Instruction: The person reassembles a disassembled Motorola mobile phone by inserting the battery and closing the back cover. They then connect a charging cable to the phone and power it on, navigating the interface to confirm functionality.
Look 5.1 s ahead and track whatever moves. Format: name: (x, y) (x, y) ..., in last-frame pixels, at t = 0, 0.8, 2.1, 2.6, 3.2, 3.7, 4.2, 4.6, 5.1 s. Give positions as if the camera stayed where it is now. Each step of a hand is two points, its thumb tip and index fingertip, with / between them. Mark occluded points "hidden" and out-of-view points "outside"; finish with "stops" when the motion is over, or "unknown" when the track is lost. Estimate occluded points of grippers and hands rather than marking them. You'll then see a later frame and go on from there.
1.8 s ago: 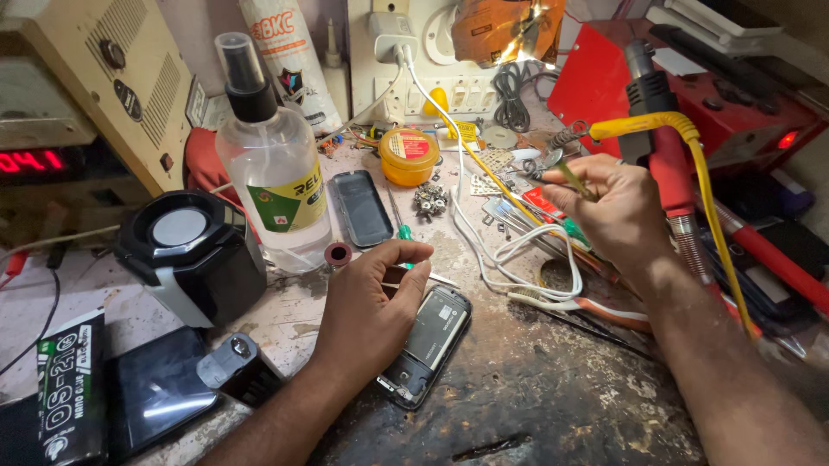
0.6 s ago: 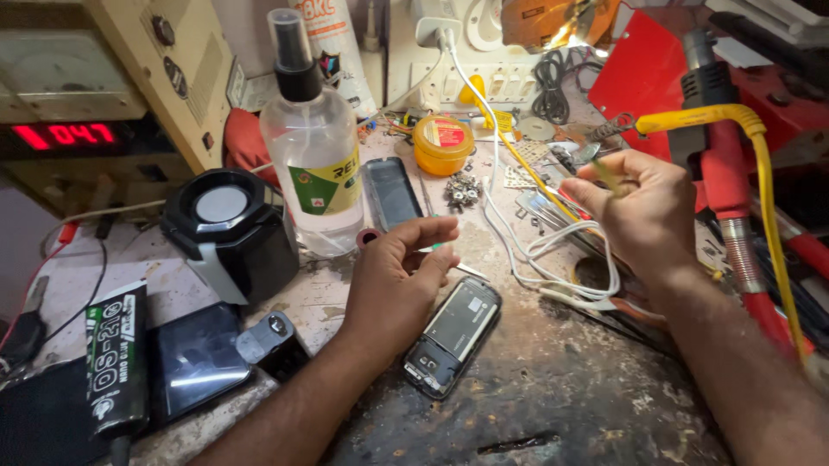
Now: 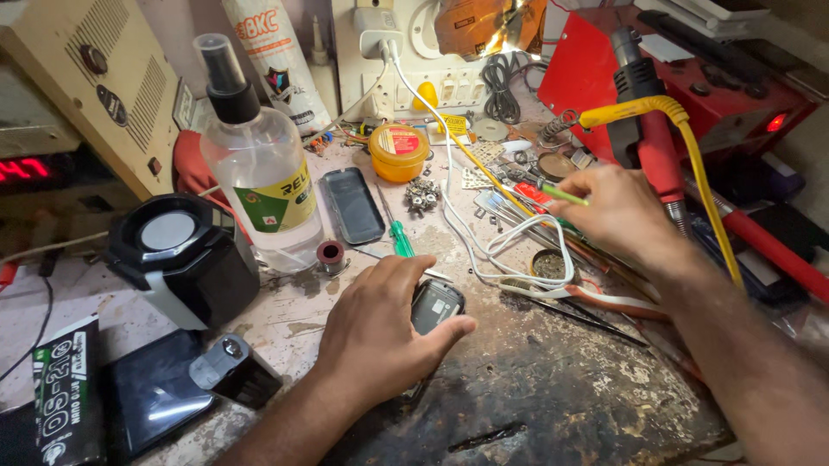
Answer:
black keypad mobile phone: (434, 317) (437, 319) (435, 313) (436, 314) (435, 310) (430, 339) (433, 344) stops
olive-green precision screwdriver: (562, 194) (568, 175) (603, 242) (600, 215) (596, 207) (583, 211) (599, 195) (590, 197) (472, 264)
left hand: (467, 325)/(431, 260) (458, 342)/(437, 252) (460, 340)/(439, 250) (461, 345)/(434, 250) (463, 348)/(417, 289) (447, 303)/(444, 287) (449, 311)/(444, 292) (448, 313)/(443, 293) (448, 315)/(450, 294)
right hand: (554, 212)/(563, 195) (558, 183)/(571, 178) (589, 259)/(590, 259) (594, 236)/(600, 223) (583, 218)/(589, 213) (581, 228)/(578, 221) (572, 209)/(560, 215) (566, 212)/(555, 216) (449, 279)/(445, 268)

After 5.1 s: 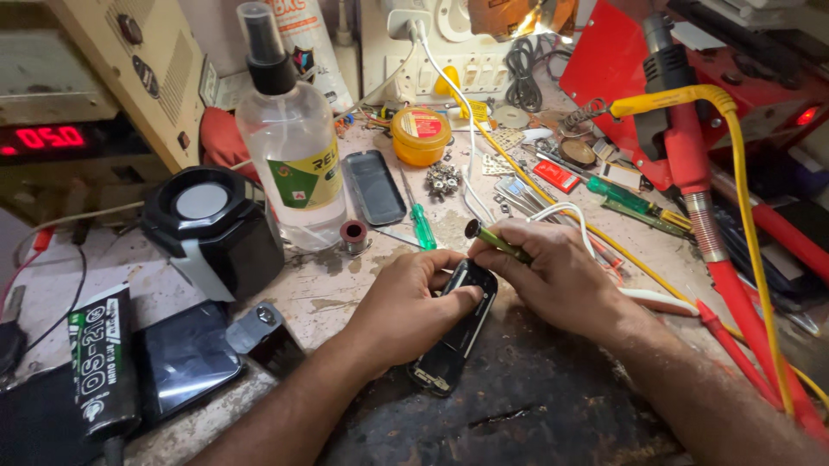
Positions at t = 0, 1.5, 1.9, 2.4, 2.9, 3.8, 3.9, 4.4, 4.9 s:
olive-green precision screwdriver: (501, 243) (498, 261) (511, 235) (505, 240) (517, 240) (521, 257) (520, 248) (562, 210) (540, 246)
left hand: (475, 293)/(475, 273) (479, 313)/(476, 286) (480, 305)/(483, 277) (480, 302)/(482, 257) (476, 309)/(488, 269) (493, 319)/(490, 265) (490, 318)/(478, 257) (482, 305)/(484, 262) (483, 303)/(489, 274)
right hand: (478, 257)/(473, 246) (481, 276)/(480, 267) (498, 256)/(495, 260) (493, 255)/(491, 248) (496, 262)/(491, 254) (515, 286)/(504, 276) (515, 284)/(506, 268) (552, 219)/(562, 191) (526, 264)/(603, 230)

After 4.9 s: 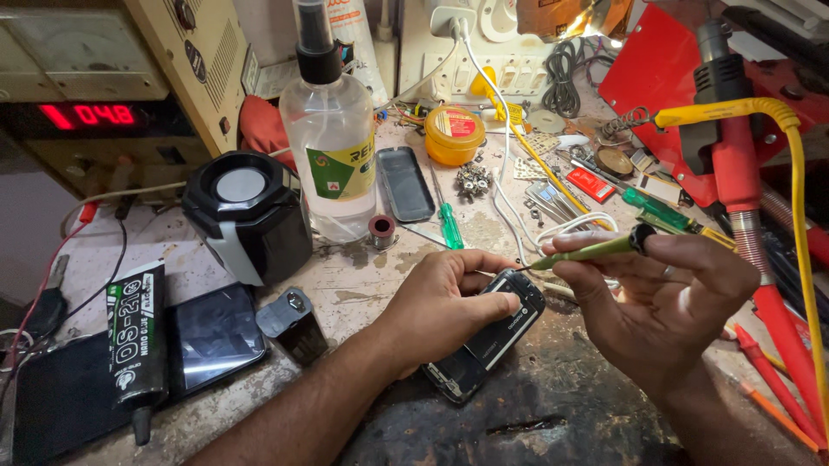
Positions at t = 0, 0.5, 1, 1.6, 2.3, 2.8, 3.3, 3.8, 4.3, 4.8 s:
olive-green precision screwdriver: (583, 251) (575, 254) (561, 254) (574, 246) (557, 252) (554, 251) (557, 253) (548, 248) (555, 244) (555, 241)
left hand: (514, 305)/(521, 276) (515, 305)/(522, 276) (511, 305)/(514, 274) (509, 305)/(512, 278) (506, 297)/(506, 274) (501, 290)/(505, 268) (501, 295)/(505, 272) (504, 294)/(504, 268) (504, 300)/(506, 276) (507, 298)/(508, 276)
right hand: (566, 269)/(656, 240) (557, 274)/(643, 248) (558, 283)/(625, 246) (540, 271)/(619, 226) (537, 274)/(604, 237) (537, 277)/(609, 246) (529, 274)/(609, 239) (526, 267)/(591, 229) (522, 266)/(595, 222) (518, 261)/(592, 220)

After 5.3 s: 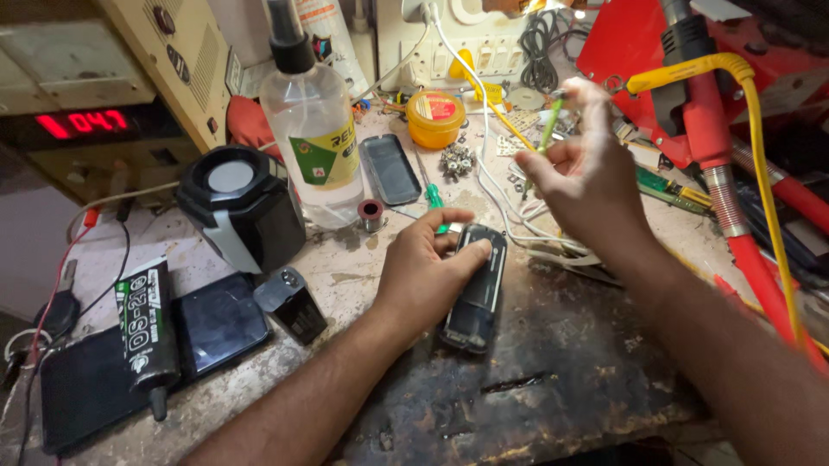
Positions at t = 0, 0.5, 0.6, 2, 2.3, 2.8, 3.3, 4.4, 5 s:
black keypad mobile phone: (475, 289) (470, 257) (464, 250) (416, 174) (422, 171) (439, 207) (453, 212) (461, 226) (458, 226)
olive-green precision screwdriver: (549, 127) hidden hidden (502, 180) stops
black phone back cover: (391, 170) (391, 170) (391, 170) (535, 151) (491, 172) (454, 203) (454, 211) (461, 226) (458, 226)
left hand: (485, 248)/(476, 220) (443, 221)/(439, 200) (434, 213)/(430, 189) (407, 183)/(392, 164) (436, 191)/(404, 162) (457, 203)/(449, 181) (458, 210)/(466, 196) (427, 179)/(440, 174) (417, 177)/(433, 170)
right hand: (526, 162)/(572, 96) (451, 201)/(436, 184) (451, 208)/(428, 186) (576, 186)/(570, 148) (537, 198)/(522, 183) (490, 234)/(488, 231) (480, 245)/(484, 237) (509, 221)/(486, 217) (501, 230)/(478, 218)

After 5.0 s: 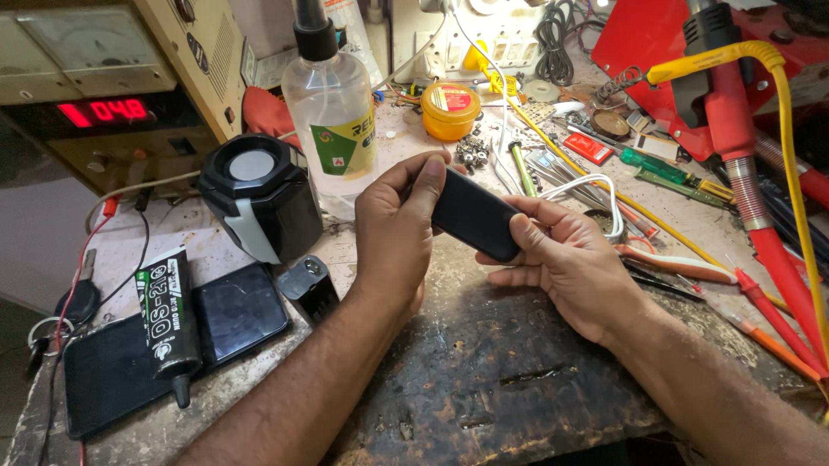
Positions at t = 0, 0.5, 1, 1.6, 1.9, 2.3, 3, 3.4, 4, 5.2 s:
black keypad mobile phone: (474, 214) (485, 199) (469, 200) (477, 205) (496, 208) (504, 202) (506, 194) (505, 198) (506, 198) (484, 218)
black phone back cover: (474, 214) (488, 197) (473, 198) (479, 201) (497, 204) (505, 198) (505, 191) hidden hidden hidden
left hand: (434, 162)/(450, 156) (482, 195)/(441, 133) (468, 186)/(431, 145) (486, 200)/(443, 155) (498, 213)/(489, 188) (498, 202)/(487, 183) (506, 212)/(479, 172) (479, 190)/(471, 146) (474, 186)/(471, 150) (485, 207)/(446, 156)
right hand: (518, 218)/(493, 207) (537, 203)/(497, 204) (495, 258)/(493, 195) (495, 254)/(499, 195) (517, 234)/(516, 191) (523, 228)/(526, 177) (560, 224)/(544, 184) (499, 260)/(514, 187) (506, 258)/(513, 207) (491, 291)/(491, 195)

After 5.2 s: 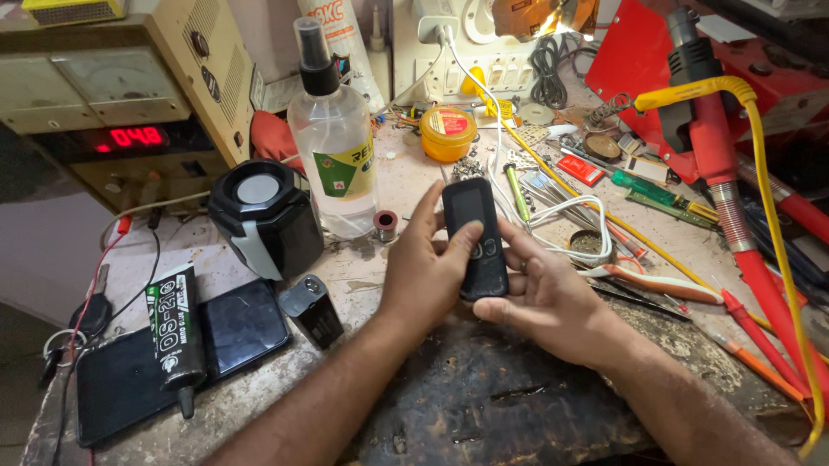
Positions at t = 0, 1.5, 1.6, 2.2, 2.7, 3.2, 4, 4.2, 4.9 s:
black keypad mobile phone: (475, 239) (423, 197) stops
black charger adapter: (311, 311) (311, 311) (311, 311) (483, 228) (483, 234) (464, 254) (456, 242) (453, 239) (456, 250)
yellow soldering iron: (674, 93) (674, 93) (674, 93) (674, 93) (674, 93) (674, 93) (793, 122) (816, 158) (568, 221)
left hand: (476, 229)/(441, 181) (382, 239)/(351, 179) (353, 290)/(295, 222) (497, 253)/(487, 212) (499, 253)/(499, 207) (476, 239)/(485, 236) (478, 237)/(483, 248) (479, 233)/(484, 248) (495, 253)/(483, 245)
right hand: (482, 308)/(482, 217) (603, 228)/(599, 215) (653, 211)/(651, 195) (562, 202)/(561, 189) (612, 168)/(615, 162) (607, 132)/(624, 138) (817, 113)/(775, 142) outside/(800, 169) (547, 258)/(557, 221)

